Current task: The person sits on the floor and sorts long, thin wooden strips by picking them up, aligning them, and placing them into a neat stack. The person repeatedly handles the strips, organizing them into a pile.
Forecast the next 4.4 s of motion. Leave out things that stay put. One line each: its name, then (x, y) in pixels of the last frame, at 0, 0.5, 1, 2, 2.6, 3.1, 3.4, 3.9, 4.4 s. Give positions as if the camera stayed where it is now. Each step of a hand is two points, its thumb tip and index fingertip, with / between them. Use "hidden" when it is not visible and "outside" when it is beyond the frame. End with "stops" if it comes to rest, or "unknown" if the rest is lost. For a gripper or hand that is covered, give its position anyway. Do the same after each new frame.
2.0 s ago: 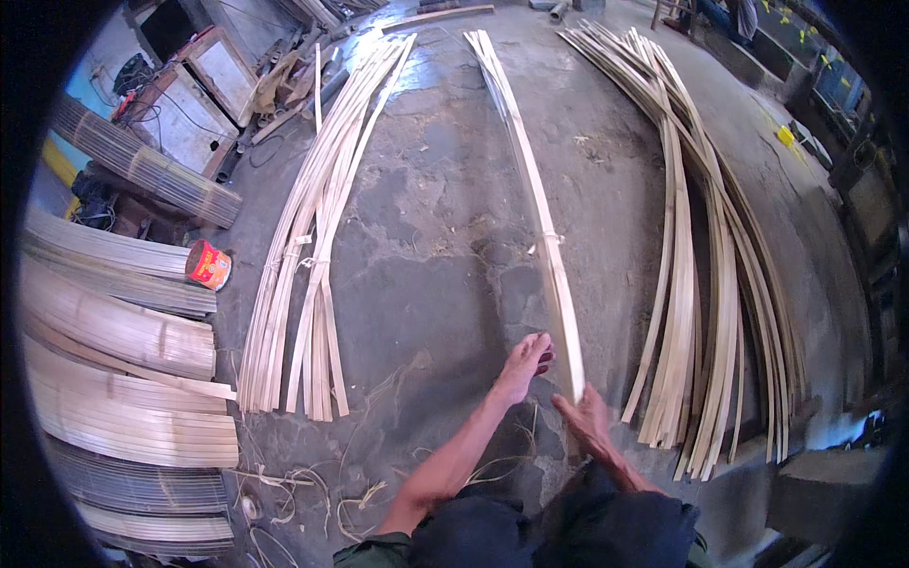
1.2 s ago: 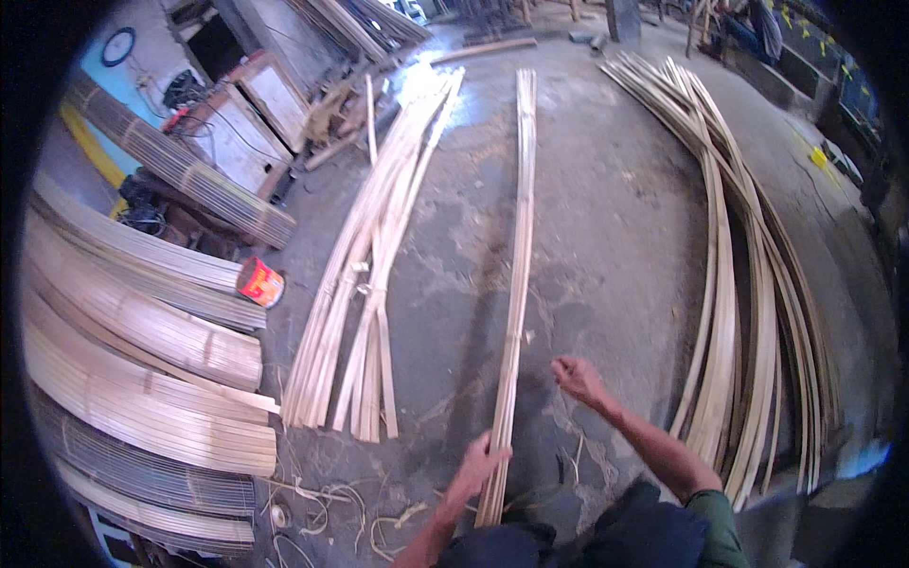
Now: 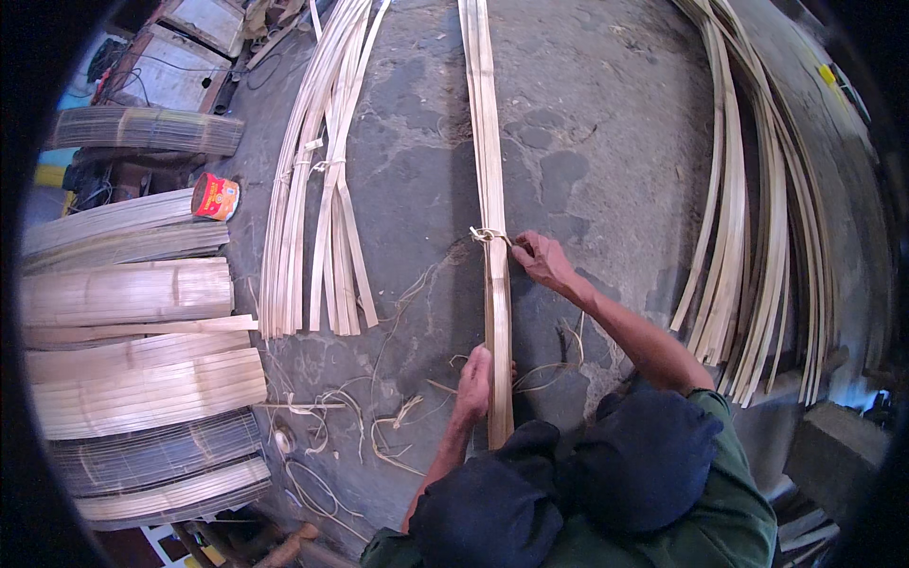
bundle of long bamboo strips: (491, 199) (494, 198) (493, 202) (490, 175) (496, 185) (496, 190) (497, 186) (495, 141) (484, 129)
thin bamboo tie string: (490, 234) (494, 236) (492, 234) (488, 217) (483, 227) (502, 237) (512, 229) (473, 169) (405, 76)
left hand: (492, 354)/(500, 346) (511, 359)/(501, 344) (512, 360)/(495, 340) (513, 364)/(496, 354) (515, 364)/(501, 349) (518, 360)/(512, 358) (518, 361)/(512, 358) (520, 352)/(513, 351) (509, 358)/(509, 357)
right hand: (514, 246)/(517, 241) (517, 245)/(518, 256) (512, 243)/(516, 255) (496, 206)/(499, 201) (486, 234)/(499, 226) (500, 233)/(508, 241) (518, 230)/(539, 242) (561, 186)/(565, 187) (437, 150)/(430, 128)

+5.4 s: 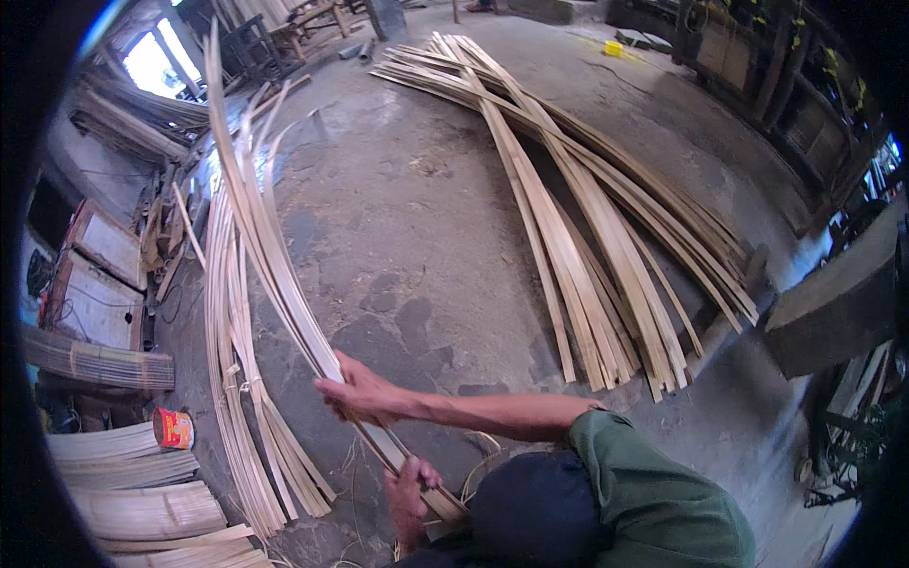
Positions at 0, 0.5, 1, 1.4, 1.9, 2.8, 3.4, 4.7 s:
bundle of long bamboo strips: (291, 305) (385, 307) (414, 301) (410, 280) (405, 273) (363, 308) (369, 320) (416, 416)
left hand: (413, 457)/(413, 456) (441, 402)/(439, 408) (460, 385)/(482, 388) (482, 367)/(505, 372) (472, 337)/(476, 339) (424, 488)/(394, 474) (385, 406)/(411, 397) (493, 556)/(500, 541)
right hand: (314, 381)/(318, 372) (465, 401)/(465, 406) (602, 363)/(608, 347) (512, 436)/(511, 427) (512, 443)/(515, 427) (367, 385)/(378, 382) (409, 499)/(410, 506) (393, 396)/(392, 404)

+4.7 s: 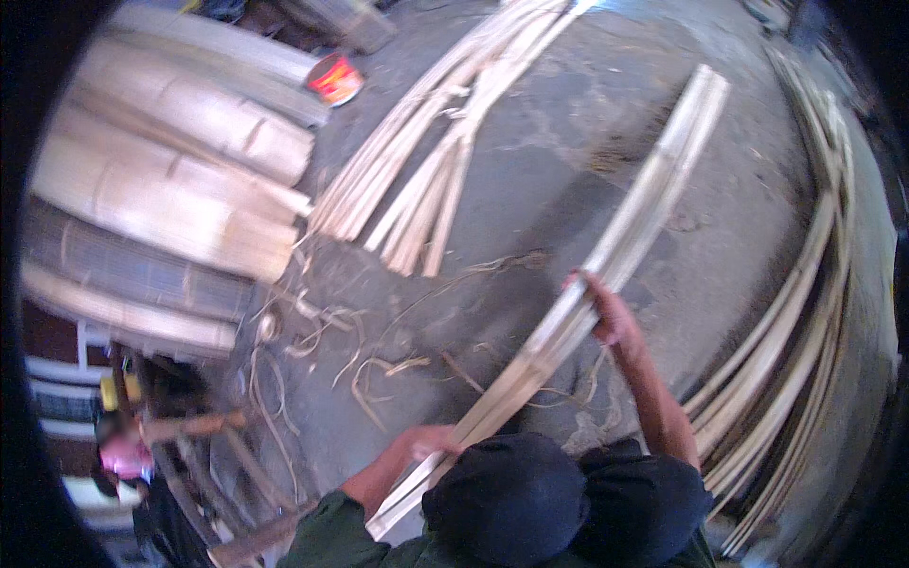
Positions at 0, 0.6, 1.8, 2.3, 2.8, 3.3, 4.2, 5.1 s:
bundle of long bamboo strips: (579, 305) (594, 266) (593, 266) (606, 271) (598, 259) (586, 252) (591, 240) (512, 284)
left hand: (468, 451)/(481, 444) (536, 323)/(528, 292) (583, 299)/(560, 280) (570, 333)/(574, 341) (507, 406)/(507, 406) (471, 436)/(472, 430) (531, 352)/(516, 318) (530, 356)/(511, 332)
right hand: (590, 273)/(575, 273) (511, 357)/(496, 355) (501, 360)/(482, 359) (503, 379)/(486, 381) (662, 243)/(628, 247) (591, 217)/(577, 226) (660, 226)/(608, 219) (309, 128)/(342, 121)

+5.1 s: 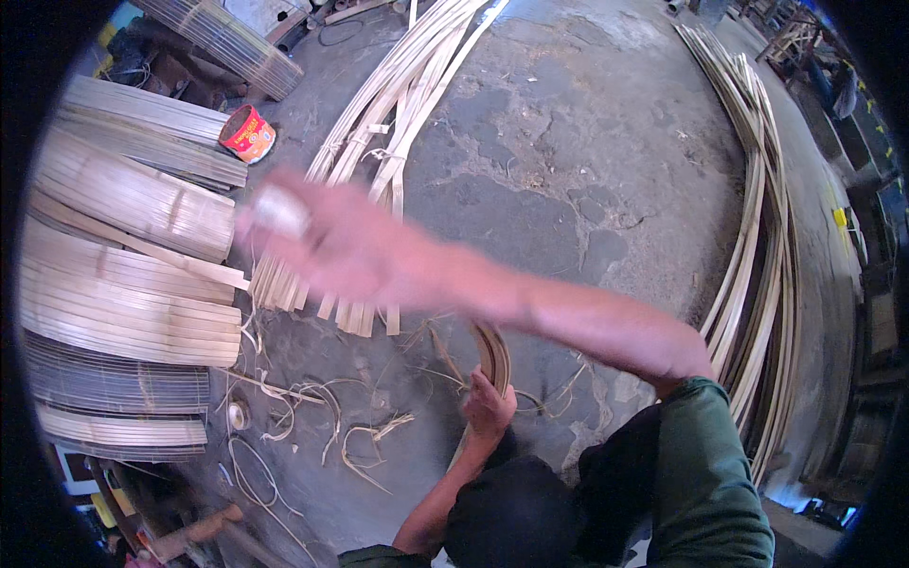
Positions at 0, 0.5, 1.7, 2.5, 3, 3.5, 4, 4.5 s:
bundle of long bamboo strips: (483, 334) (435, 315) (560, 206) (582, 203) (570, 218) (574, 217) (534, 182) (581, 201)
left hand: (506, 385)/(482, 368) (486, 381)/(454, 366) (571, 186)/(564, 194) (548, 300)/(540, 308) (556, 270)/(543, 263) (486, 400)/(480, 389) (483, 423)/(478, 417) (481, 433)/(477, 429)
right hand: (245, 235)/(275, 208) (242, 299)/(267, 275) (483, 359)/(466, 363) (599, 246)/(560, 241) (497, 360)/(486, 364) (503, 350)/(494, 350) (523, 274)/(503, 282) (558, 213)/(549, 224)

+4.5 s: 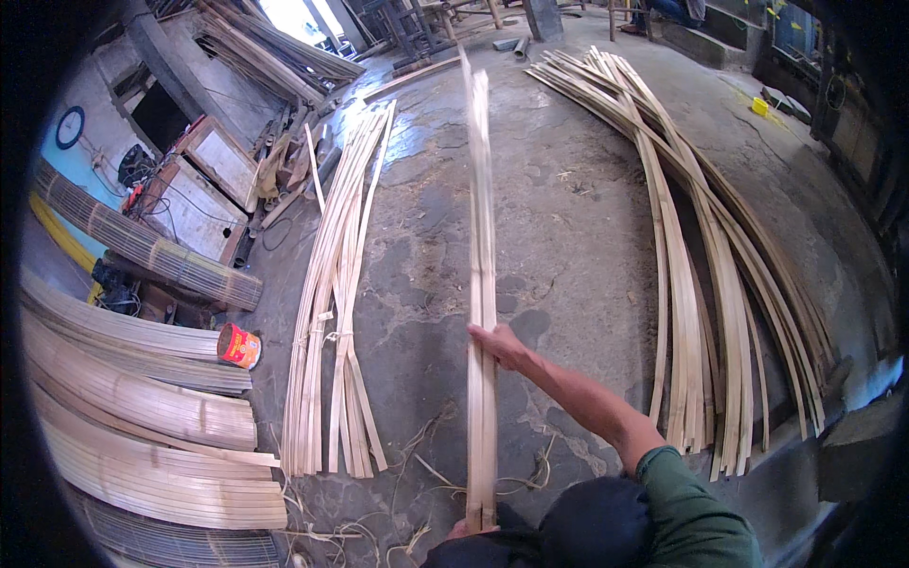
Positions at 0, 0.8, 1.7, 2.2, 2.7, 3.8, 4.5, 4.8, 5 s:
bundle of long bamboo strips: (483, 305) (487, 305) (557, 283) (569, 306) (562, 295) (581, 260) (587, 273) (575, 278) (575, 278)
left hand: (494, 524)/(493, 523) (502, 381)/(506, 388) (580, 372)/(572, 373) (573, 406)/(570, 406) (571, 407)/(570, 407) (615, 391)/(615, 391) (521, 449)/(523, 449) (532, 450)/(534, 449) (575, 420)/(581, 414)
right hand: (469, 326)/(472, 337) (491, 484)/(489, 492) (571, 449)/(568, 447) (565, 445)/(558, 440) (724, 445)/(725, 450) (611, 431)/(629, 403) (625, 428)/(639, 410) (629, 425)/(632, 415) (587, 434)/(584, 432)

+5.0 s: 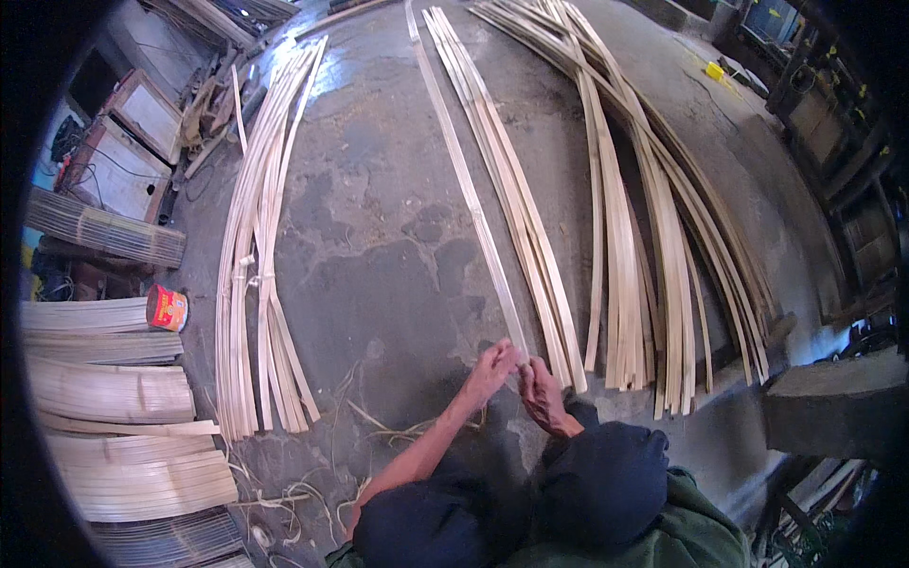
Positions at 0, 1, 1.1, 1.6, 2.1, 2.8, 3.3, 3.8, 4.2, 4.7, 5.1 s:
single long bamboo strip: (473, 206) (434, 203) (429, 207) (435, 212) (431, 214) (436, 210) stops
single long bamboo strip: hidden hidden (503, 184) (465, 208) (468, 209) (449, 209) (451, 216) (449, 209) (459, 209) stops
single long bamboo strip: hidden hidden hidden hidden hidden hidden hidden (530, 195) (468, 205) (484, 205) (468, 210)
left hand: (514, 352)/(520, 346) (471, 348)/(477, 349) (473, 346)/(480, 345) (481, 353)/(485, 355) (471, 348)/(479, 352) (485, 363)/(477, 357) (507, 379)/(483, 349) (488, 353)/(469, 330) (504, 355)/(492, 331) (504, 359)/(491, 332) (504, 363)/(491, 336)
right hand: (527, 367)/(524, 365) (553, 341)/(561, 313) (542, 344)/(548, 316) (514, 363)/(518, 340) (520, 362)/(518, 337) (499, 369)/(499, 346) (569, 334)/(578, 313) (557, 333)/(568, 308) (518, 350)/(521, 333) (533, 351)/(536, 329) (514, 354)/(517, 332)

